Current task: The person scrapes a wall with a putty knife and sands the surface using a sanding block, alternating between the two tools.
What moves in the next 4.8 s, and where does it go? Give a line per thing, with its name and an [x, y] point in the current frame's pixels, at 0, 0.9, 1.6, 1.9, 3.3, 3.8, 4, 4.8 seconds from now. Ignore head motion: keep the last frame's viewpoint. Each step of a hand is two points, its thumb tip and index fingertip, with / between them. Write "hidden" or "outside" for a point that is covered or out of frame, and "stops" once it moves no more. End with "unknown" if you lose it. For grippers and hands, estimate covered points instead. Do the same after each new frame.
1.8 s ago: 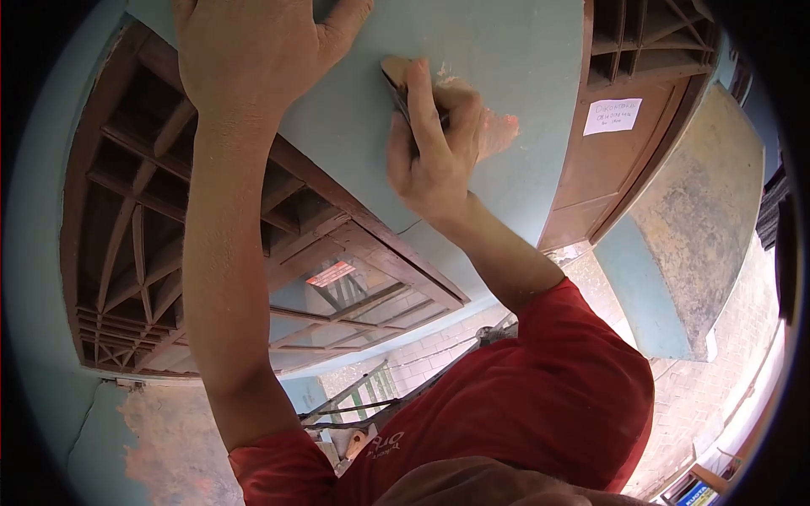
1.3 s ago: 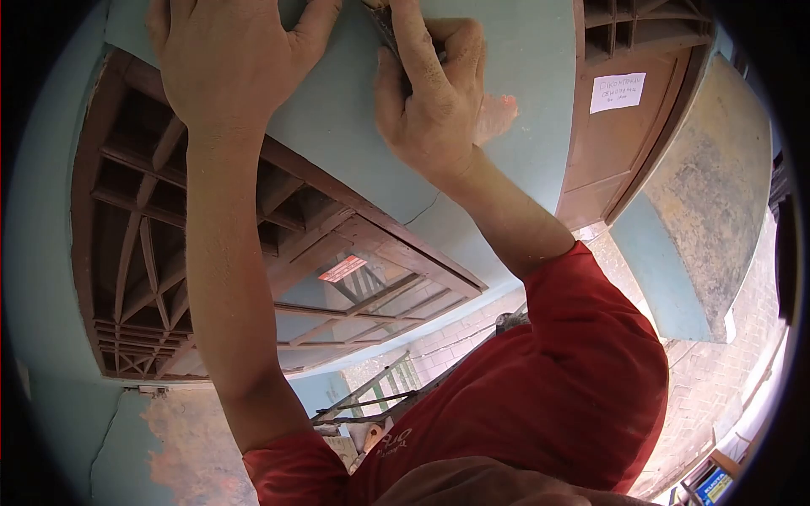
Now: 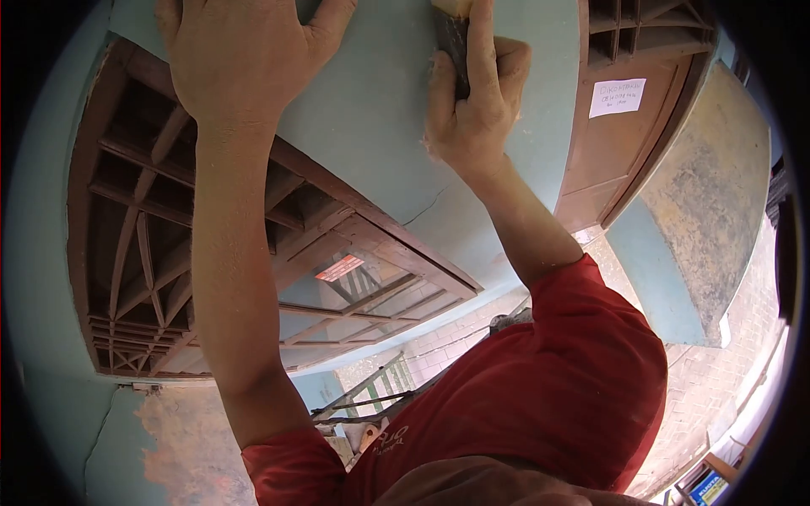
wooden sanding block wrapped in dark sandpaper: [452, 44] [456, 106] hidden hidden [484, 39] [497, 77] [480, 165] [467, 196]
right hand: [443, 57]/[474, 1] [437, 127]/[489, 81] unknown

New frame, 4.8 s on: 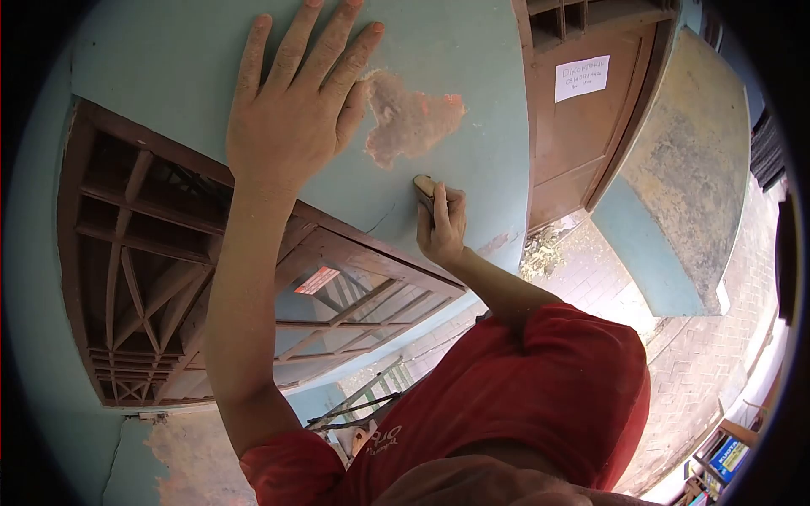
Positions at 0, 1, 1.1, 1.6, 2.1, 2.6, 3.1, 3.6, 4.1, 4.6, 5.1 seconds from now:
wooden sanding block wrapped in dark sandpaper: [425, 197] [478, 76] [482, 70] [482, 95] [533, 210] [539, 253] [543, 241] [526, 238] [525, 238] [536, 242] [527, 253]
left hand: [359, 77]/[364, 30] [349, 75]/[367, 31] [349, 73]/[358, 23] [345, 69]/[348, 32] [528, 201]/[514, 147] [534, 251]/[518, 193] [531, 243]/[506, 185] [515, 248]/[485, 184] [524, 242]/[496, 182] [518, 257]/[495, 185] [501, 248]/[496, 194]
right hand: [428, 189]/[439, 164] [461, 89]/[514, 55] [457, 95]/[509, 60] [470, 103]/[522, 68] [536, 212]/[541, 171] [557, 255]/[538, 229] [536, 263]/[551, 231] [531, 289]/[551, 218] [522, 276]/[543, 227] [532, 277]/[550, 238] [522, 282]/[545, 251]

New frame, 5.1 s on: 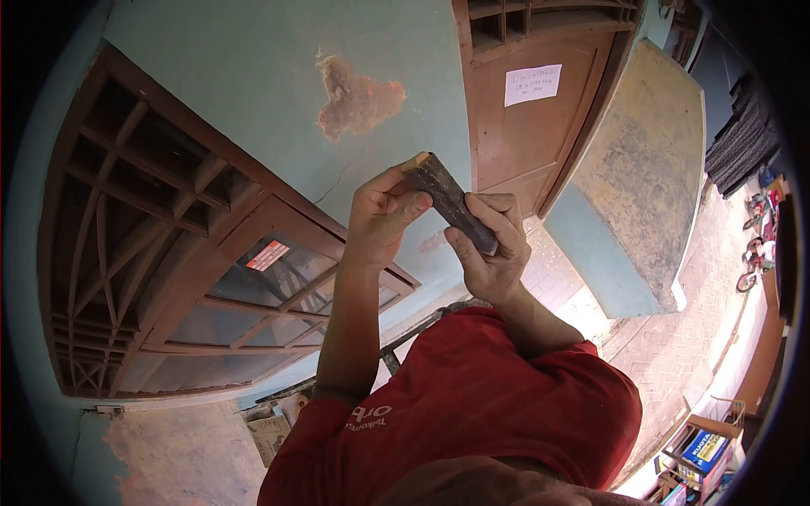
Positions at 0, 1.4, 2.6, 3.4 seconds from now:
wooden sanding block wrapped in dark sandpaper: [452, 204] [425, 255] [439, 163] [395, 111]
left hand: [427, 198]/[426, 158] [397, 234]/[424, 219] [294, 153]/[272, 104] outside
right hand: [448, 232]/[465, 198] [441, 242]/[406, 238] [444, 159]/[442, 137] [379, 111]/[405, 90]

